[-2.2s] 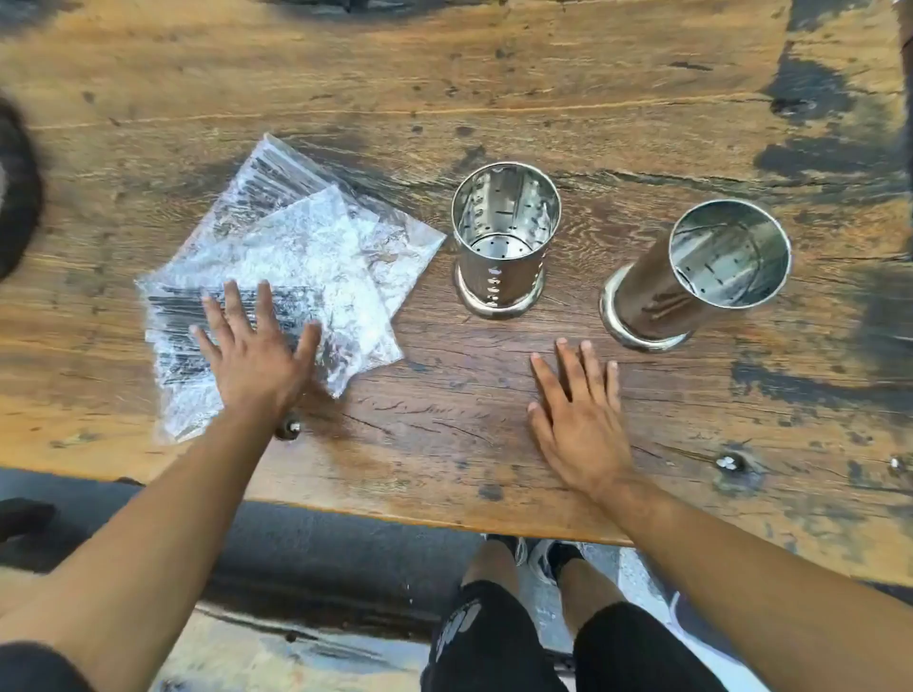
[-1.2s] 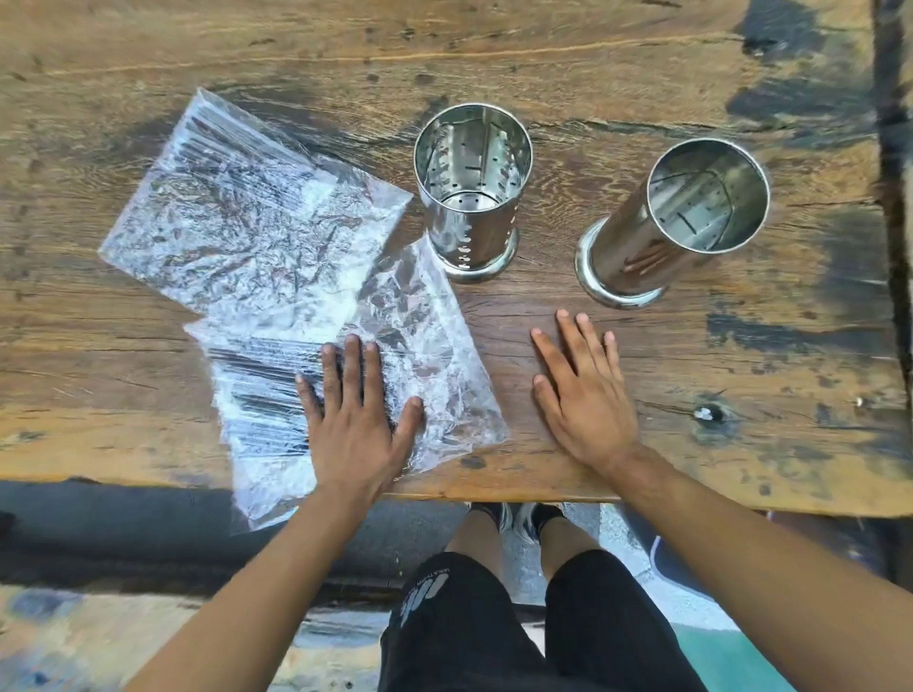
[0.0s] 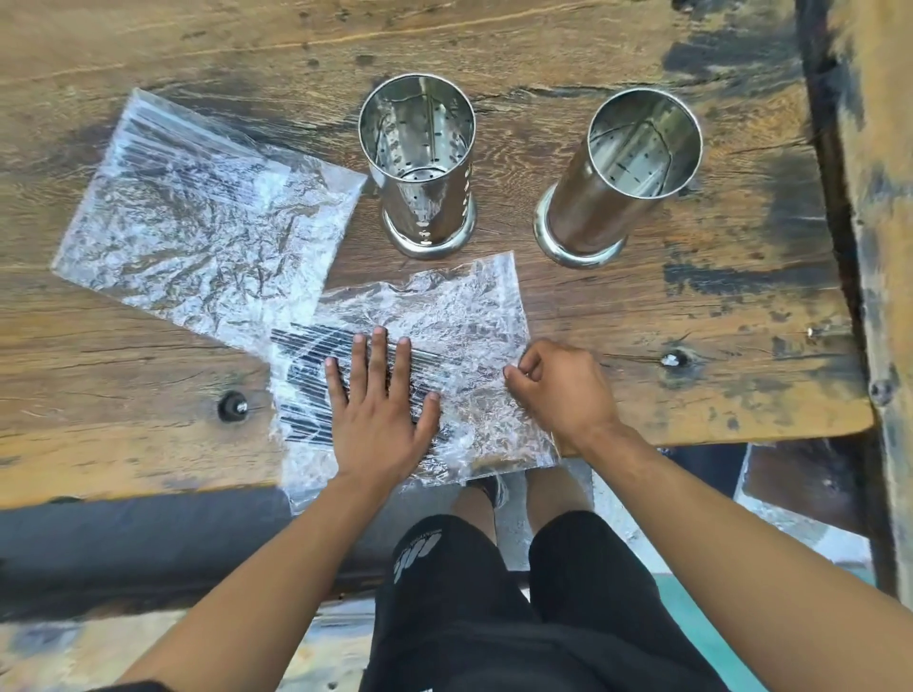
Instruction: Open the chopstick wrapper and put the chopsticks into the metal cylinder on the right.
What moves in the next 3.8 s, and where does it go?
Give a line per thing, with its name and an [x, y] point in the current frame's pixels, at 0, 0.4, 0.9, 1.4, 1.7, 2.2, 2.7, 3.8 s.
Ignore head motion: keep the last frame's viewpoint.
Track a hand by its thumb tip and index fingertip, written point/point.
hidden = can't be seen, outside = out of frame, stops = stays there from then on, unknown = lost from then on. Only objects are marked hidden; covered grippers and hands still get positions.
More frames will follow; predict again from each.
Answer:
left hand: [432, 390]/[397, 337] [431, 389]/[398, 336] [431, 389]/[397, 337] [430, 391]/[396, 338] [430, 391]/[396, 340] [429, 390]/[395, 338] [430, 390]/[397, 339] [416, 371]/[396, 340]
right hand: [509, 369]/[524, 375] [527, 375]/[526, 384] [553, 366]/[559, 380] [587, 342]/[593, 351] [522, 323]/[536, 316] [548, 303]/[550, 307] [563, 300]/[566, 310] [510, 399]/[479, 375]

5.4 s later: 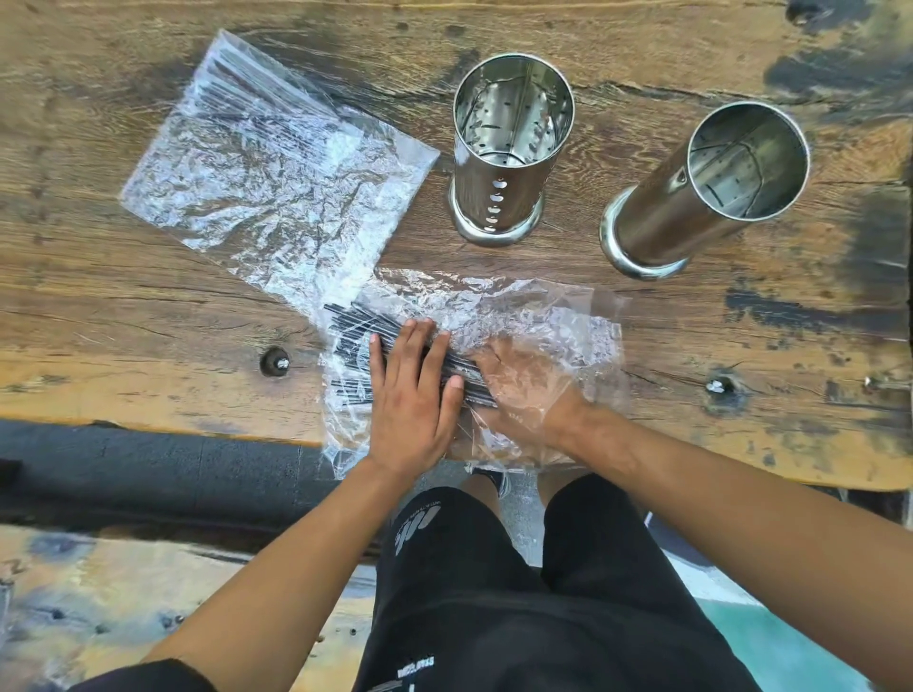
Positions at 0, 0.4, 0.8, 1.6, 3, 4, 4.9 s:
clear plastic bag: [471, 371] [469, 372] [470, 371] [480, 394] [488, 373] stops
bundle of black chopsticks: [411, 364] [411, 361] [414, 361] [484, 371] [816, 274] outside outside
left hand: [450, 369]/[438, 334] [450, 372]/[437, 335] [451, 372]/[438, 334] [461, 383]/[444, 336] [518, 384]/[473, 305] [513, 385]/[475, 311] [516, 384]/[475, 315]

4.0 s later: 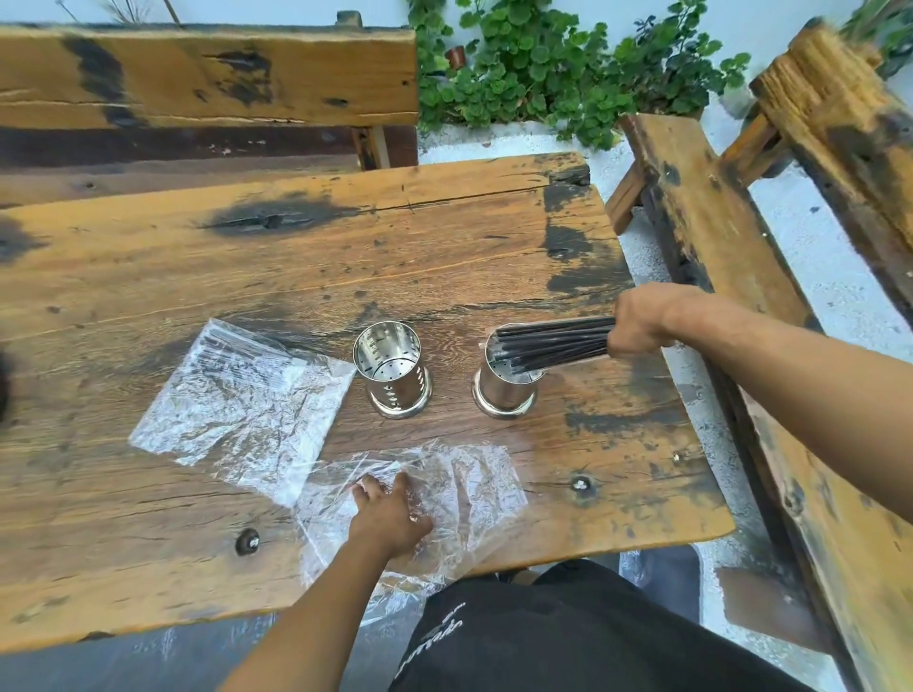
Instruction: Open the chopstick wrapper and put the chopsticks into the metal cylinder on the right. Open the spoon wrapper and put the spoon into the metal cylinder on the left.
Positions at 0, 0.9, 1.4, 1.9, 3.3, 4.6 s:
clear plastic bag: [409, 517] [410, 518] [408, 518] [409, 519] [411, 522] [404, 551]
bundle of black chopsticks: [564, 342] [569, 346] [534, 353] [530, 354] [543, 352] [542, 347]
left hand: [430, 517]/[397, 467] [432, 516]/[398, 470] [428, 522]/[397, 471] [427, 523]/[399, 472] [419, 531]/[397, 473] [420, 543]/[382, 503]
right hand: [628, 344]/[643, 351] [639, 341]/[643, 347] [570, 346]/[572, 343] [573, 340]/[570, 341] [560, 318]/[564, 320] [467, 394]/[457, 381]

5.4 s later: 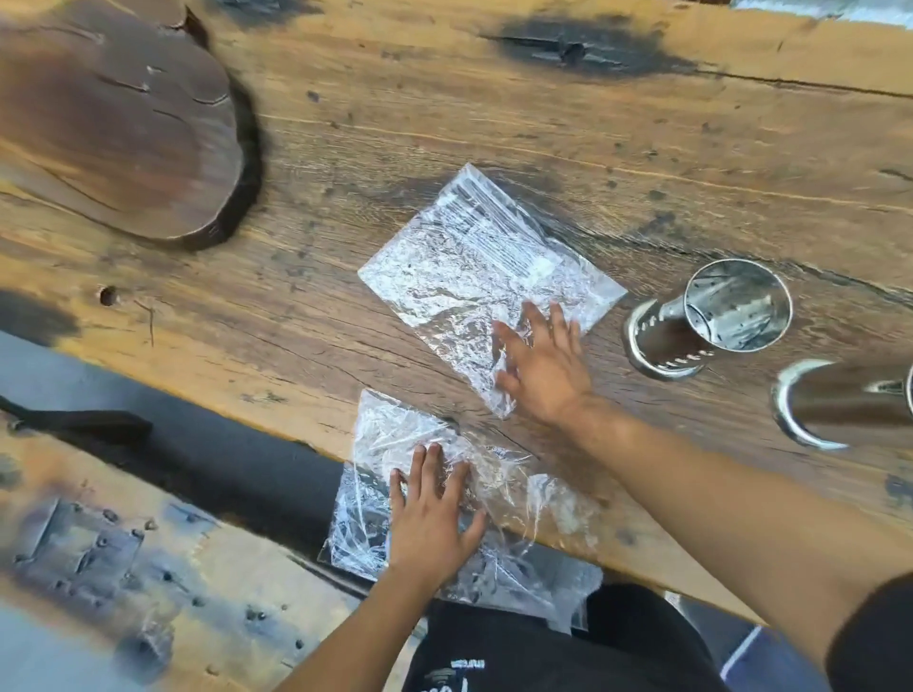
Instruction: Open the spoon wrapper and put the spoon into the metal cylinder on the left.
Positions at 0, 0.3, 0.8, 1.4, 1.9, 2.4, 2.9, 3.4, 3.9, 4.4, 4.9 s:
clear plastic bag: [456, 511] [414, 479] [347, 383] [362, 284] stops
clear plastic bag: [488, 282] [494, 284] [530, 373] [568, 457] [568, 457] [563, 455] [563, 455] [566, 459] [565, 455] [566, 457] [589, 458]
bundle of thin dark wrapped spoons: [495, 231] [495, 230] [529, 308] [561, 391] [573, 388] [559, 383] [558, 383] [557, 382] [555, 382] [558, 381] [564, 388]
left hand: [483, 506]/[461, 453] [434, 463]/[414, 416] [379, 387]/[364, 347] [405, 280]/[371, 245] [571, 505]/[578, 417] [550, 507]/[574, 417] [550, 505]/[572, 418] [551, 506]/[572, 418] [552, 505]/[574, 417] [556, 506]/[577, 416] [585, 502]/[584, 421]
right hand: [500, 372]/[498, 319] [494, 368]/[498, 308] [541, 455]/[540, 393] [611, 532]/[600, 480] [672, 495]/[694, 500] [672, 503]/[683, 521] [688, 511]/[693, 523] [720, 509]/[735, 519] [737, 479]/[736, 490] [727, 486]/[722, 475] [673, 498]/[655, 469]

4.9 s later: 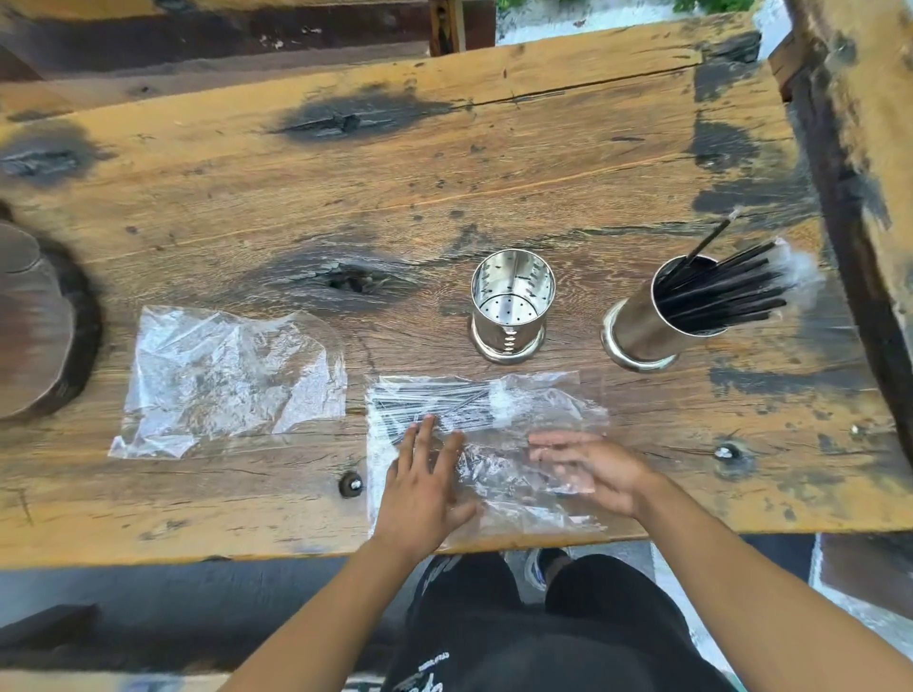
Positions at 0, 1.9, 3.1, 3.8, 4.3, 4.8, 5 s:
clear plastic bag: [485, 457] [465, 449] [473, 458] [467, 464] [449, 468] stops
bundle of thin dark wrapped spoons: [432, 405] [423, 410] [444, 441] [504, 452] [606, 428] [585, 305] [574, 297]
left hand: [480, 499]/[456, 427] [435, 440]/[393, 384] [444, 464]/[397, 392] [462, 477]/[437, 418] [454, 502]/[437, 430] [447, 487]/[438, 428] [440, 485]/[432, 424]
right hand: [550, 463]/[529, 444] [449, 426]/[462, 377] [497, 434]/[496, 417] [575, 480]/[554, 449] [684, 441]/[674, 436] [668, 337]/[677, 320] [661, 323]/[658, 317]

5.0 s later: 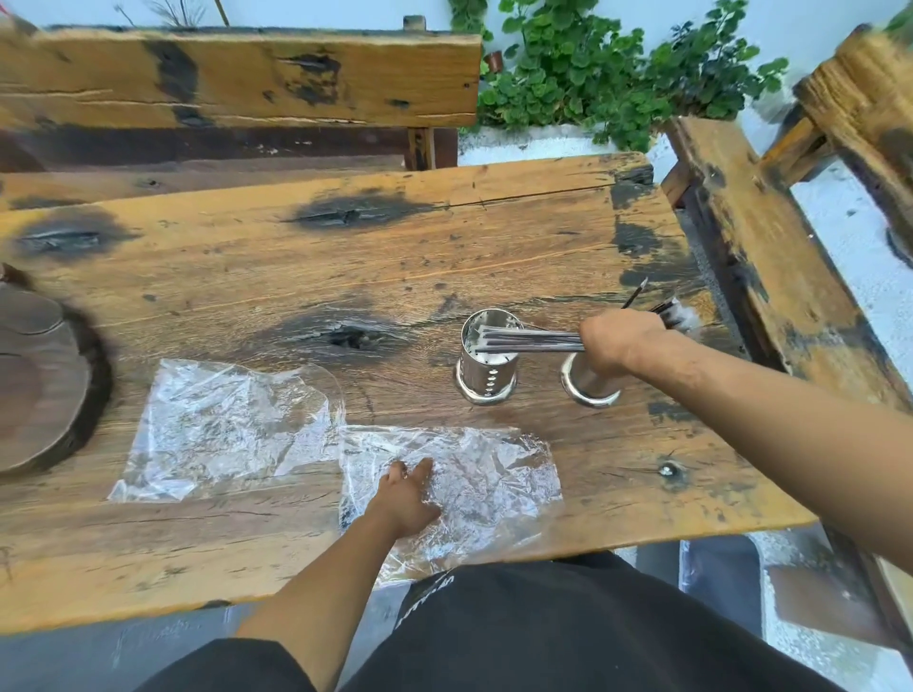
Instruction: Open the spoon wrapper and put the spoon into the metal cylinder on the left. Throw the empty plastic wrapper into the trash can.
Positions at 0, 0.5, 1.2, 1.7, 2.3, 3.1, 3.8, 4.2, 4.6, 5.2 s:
clear plastic bag: [228, 427] [228, 427] [228, 427] [228, 427] [228, 427] [228, 427] [228, 427] [210, 404] [204, 389] [279, 445]
bundle of thin dark wrapped spoons: [539, 341] [510, 339] [533, 324] [510, 333] [500, 331] [502, 338] [516, 334] stops
left hand: [435, 510]/[426, 458] [431, 512]/[420, 466] [431, 516]/[420, 469] [432, 521]/[421, 470] [428, 521]/[420, 469] [426, 519]/[420, 468] [395, 490]/[398, 465] [242, 417]/[238, 409] [179, 395]/[167, 380] [290, 451]/[279, 432]
right hand: [601, 354]/[600, 351] [546, 324]/[551, 328] [593, 312]/[595, 315] [546, 323]/[554, 324] [537, 310]/[542, 313] [527, 331]/[531, 326] [433, 506]/[435, 455] [428, 504]/[427, 446] [409, 517]/[430, 453] [458, 502]/[441, 476]

